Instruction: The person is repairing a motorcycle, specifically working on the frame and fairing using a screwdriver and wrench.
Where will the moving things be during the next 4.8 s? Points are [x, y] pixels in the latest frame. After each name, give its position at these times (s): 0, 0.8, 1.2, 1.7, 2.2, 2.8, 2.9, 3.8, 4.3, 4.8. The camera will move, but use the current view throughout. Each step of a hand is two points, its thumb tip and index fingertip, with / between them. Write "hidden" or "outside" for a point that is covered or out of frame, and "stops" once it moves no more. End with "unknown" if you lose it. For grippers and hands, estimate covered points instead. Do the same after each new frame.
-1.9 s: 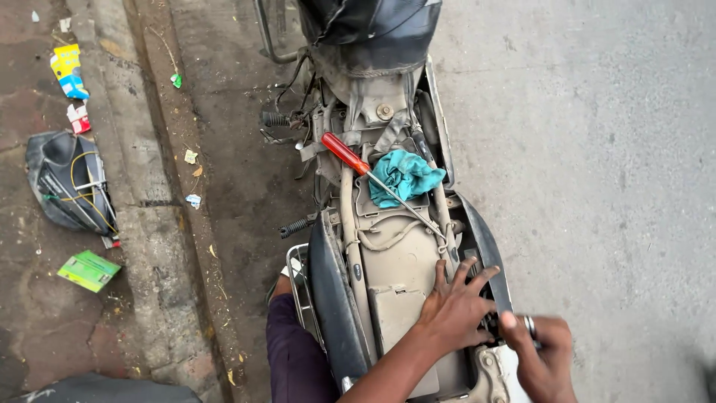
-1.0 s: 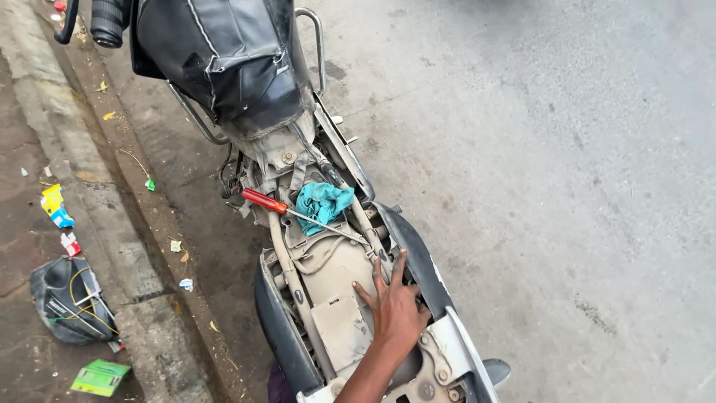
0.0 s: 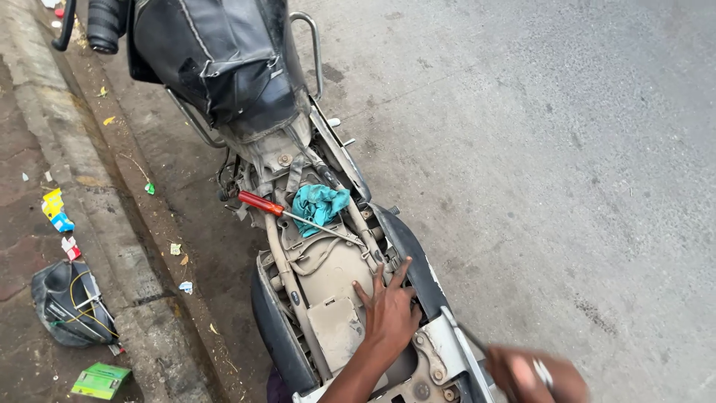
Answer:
silver ring wrench: [488, 351] [419, 301] [414, 299] [408, 286] [408, 280] [468, 338] [460, 375] [402, 275] [402, 268] [399, 257]
left hand: [413, 317]/[412, 311] [417, 290]/[426, 274] [423, 289]/[431, 272] [420, 291]/[422, 277] [416, 283]/[416, 277] [417, 284]/[425, 265] [418, 284]/[425, 263] [410, 275]/[416, 258] [413, 272]/[404, 266] [412, 268]/[409, 254]
right hand: [511, 345]/[495, 367] [415, 269]/[427, 302] [409, 268]/[414, 296] [398, 233]/[411, 251] [396, 225]/[405, 239] [471, 345]/[470, 356] [452, 375]/[468, 387] [393, 240]/[415, 265] [381, 219]/[397, 233] [378, 208]/[385, 221]

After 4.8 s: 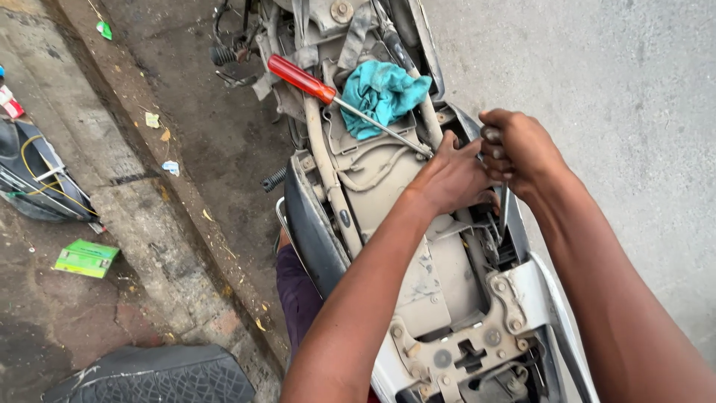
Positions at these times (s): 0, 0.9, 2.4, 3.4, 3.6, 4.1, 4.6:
silver ring wrench: [505, 195] [539, 251] [532, 253] [520, 200] [514, 215] [534, 241] [534, 221]
left hand: [492, 205]/[488, 185] [493, 211]/[503, 186] [490, 217]/[503, 191] [494, 208]/[508, 191] [491, 213]/[502, 193] stops
right hand: [488, 117]/[503, 141] [581, 216]/[598, 267] [511, 225]/[522, 225] [513, 214]/[528, 198] [513, 228]/[519, 216] [524, 249]/[525, 233] [529, 226]/[530, 218]

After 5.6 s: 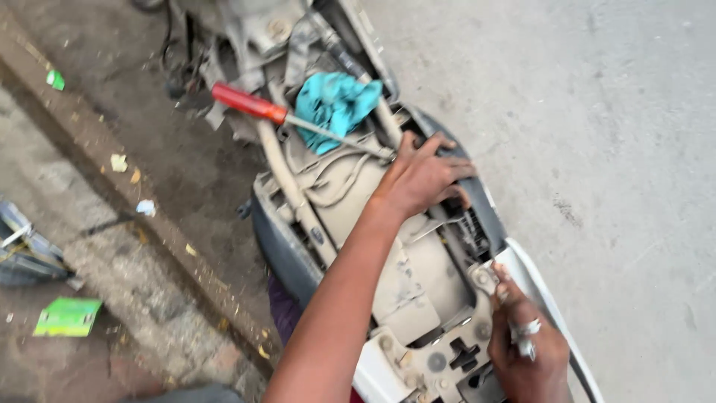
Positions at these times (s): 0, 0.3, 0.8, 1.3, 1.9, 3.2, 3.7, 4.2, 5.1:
silver ring wrench: [512, 316] [628, 328] [602, 368] [596, 383] [595, 380] hidden [467, 198] [470, 195] [475, 189]
left hand: [459, 201]/[470, 176] [464, 214]/[470, 186] [468, 255]/[468, 234] [457, 232]/[453, 213] [465, 249]/[456, 223] [453, 254]/[453, 224] [451, 252]/[441, 225] [447, 194]/[427, 153] [459, 243]/[453, 229]
right hand: [509, 298]/[510, 291] [641, 313]/[628, 313] [593, 365]/[575, 356] [595, 370]/[568, 360] [597, 368]/[570, 355] [440, 204]/[470, 190] [441, 217]/[457, 203] [438, 194]/[439, 192] [443, 209]/[459, 199]

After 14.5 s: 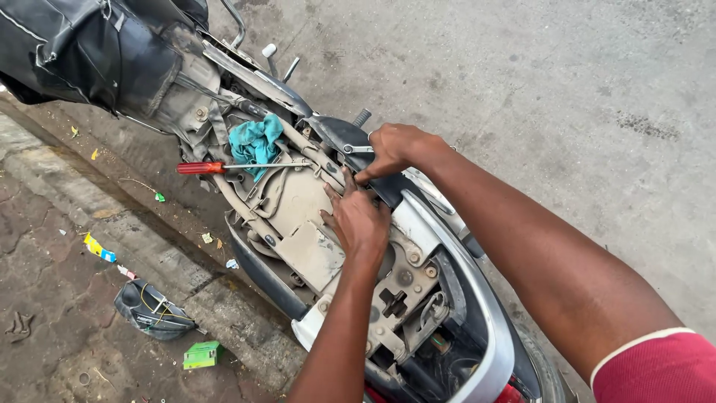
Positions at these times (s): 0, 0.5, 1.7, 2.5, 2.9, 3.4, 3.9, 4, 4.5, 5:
left hand: [386, 207]/[381, 193] [384, 201]/[374, 187] [384, 202]/[377, 196] [386, 214]/[380, 207] [383, 215]/[379, 215] [389, 213]/[380, 195] [392, 212]/[383, 200] [392, 211]/[384, 205] [391, 212]/[386, 204] [389, 210]/[378, 200]
right hand: [361, 181]/[387, 159] [362, 179]/[391, 162] [361, 179]/[386, 152] [361, 187]/[384, 160] [364, 188]/[392, 166] [366, 186]/[393, 165] [369, 185]/[398, 167] stops

